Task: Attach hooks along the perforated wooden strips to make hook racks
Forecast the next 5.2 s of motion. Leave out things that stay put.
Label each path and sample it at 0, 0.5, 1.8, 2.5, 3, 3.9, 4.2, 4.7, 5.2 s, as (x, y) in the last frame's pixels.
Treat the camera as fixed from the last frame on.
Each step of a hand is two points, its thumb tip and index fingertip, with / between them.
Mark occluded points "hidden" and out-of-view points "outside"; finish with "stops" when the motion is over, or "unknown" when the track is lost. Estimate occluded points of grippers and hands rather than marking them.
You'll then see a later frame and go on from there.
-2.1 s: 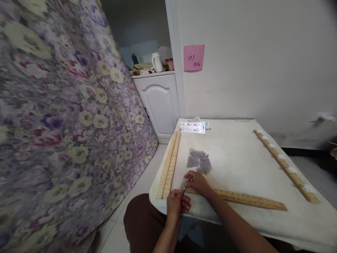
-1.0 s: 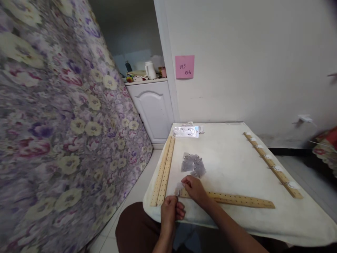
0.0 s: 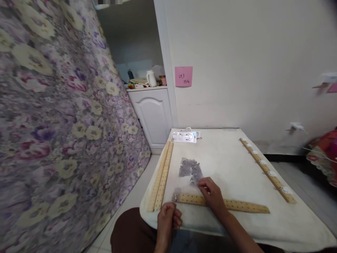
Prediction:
clear adhesive hook: (195, 183) (192, 201) (190, 199) (187, 197) (186, 197) (188, 198) stops
left hand: (176, 204)/(176, 210) (187, 201)/(190, 206) (188, 203)/(190, 207) (187, 202)/(187, 208) (186, 203)/(187, 209) (187, 202)/(187, 209) stops
right hand: (202, 187)/(199, 188) (202, 201)/(200, 202) (193, 191)/(187, 190) (191, 192)/(185, 189) (190, 192)/(186, 189) (190, 196)/(186, 189) stops

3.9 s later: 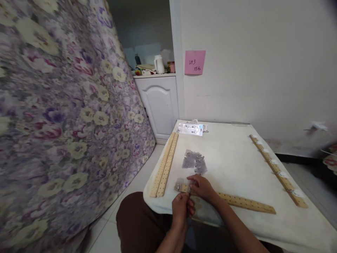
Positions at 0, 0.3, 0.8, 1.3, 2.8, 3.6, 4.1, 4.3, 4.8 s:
clear adhesive hook: hidden hidden hidden hidden (200, 172) (217, 173) (218, 184) (218, 189) (215, 194)
left hand: (189, 192)/(189, 198) (189, 192)/(189, 198) (190, 190)/(190, 198) (191, 191)/(190, 197) (190, 193)/(191, 198) (190, 194)/(191, 199) (216, 196)/(215, 184) (216, 193)/(219, 197) (215, 198)/(213, 203)
right hand: (192, 187)/(188, 179) (193, 187)/(188, 179) (193, 187)/(189, 179) (193, 187)/(189, 178) (202, 175)/(202, 169) (220, 171)/(220, 177) (227, 180)/(221, 185) (224, 183)/(219, 192) (219, 192)/(216, 186)

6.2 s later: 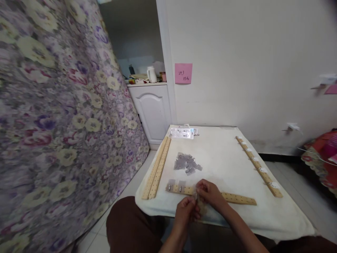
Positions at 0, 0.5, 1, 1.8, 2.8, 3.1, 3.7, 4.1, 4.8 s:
clear adhesive hook: (196, 195) (192, 190) stops
left hand: (197, 199)/(195, 205) (193, 193)/(192, 199) stops
right hand: (198, 190)/(197, 190) (198, 186)/(194, 183) stops

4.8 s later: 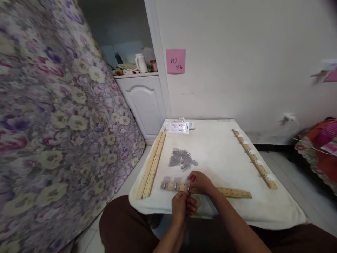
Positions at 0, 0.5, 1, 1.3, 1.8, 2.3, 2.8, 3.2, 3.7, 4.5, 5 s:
perforated wooden strip: (206, 190) (206, 190) (206, 190) (206, 190) (206, 190) (206, 191) (200, 189) stops
clear adhesive hook: (194, 163) (194, 163) (194, 163) (194, 163) (194, 163) (194, 163) (194, 163) (194, 163) (194, 165) (201, 191) (199, 192)
left hand: (188, 189)/(189, 195) (188, 189)/(189, 195) (188, 189)/(189, 195) (188, 189)/(189, 195) (187, 190)/(189, 195) (188, 196)/(189, 197) (189, 195)/(190, 197) (188, 195)/(190, 196) (189, 194)/(190, 197) (199, 191)/(196, 196) (199, 192)/(199, 196)
right hand: (189, 186)/(190, 180) (189, 185)/(189, 178) (188, 184)/(189, 178) (189, 185)/(190, 178) (191, 177)/(191, 176) (204, 195)/(202, 188) (197, 193)/(196, 186) (200, 182)/(197, 177) (200, 166)/(197, 167) (211, 191)/(205, 190) (212, 194)/(204, 194)

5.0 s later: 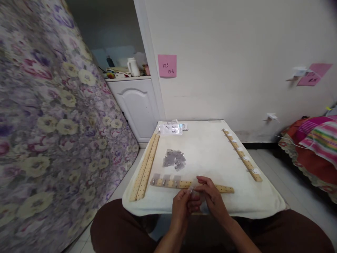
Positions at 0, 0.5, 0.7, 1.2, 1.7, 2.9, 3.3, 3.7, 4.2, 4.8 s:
clear adhesive hook: (192, 190) (196, 190) (196, 190) (195, 189) (192, 187) (189, 184) stops
right hand: (204, 190)/(196, 191) (200, 185)/(199, 184) (200, 184)/(199, 184) (200, 185)/(198, 183) (195, 180)/(193, 178) (191, 179)/(189, 177) stops

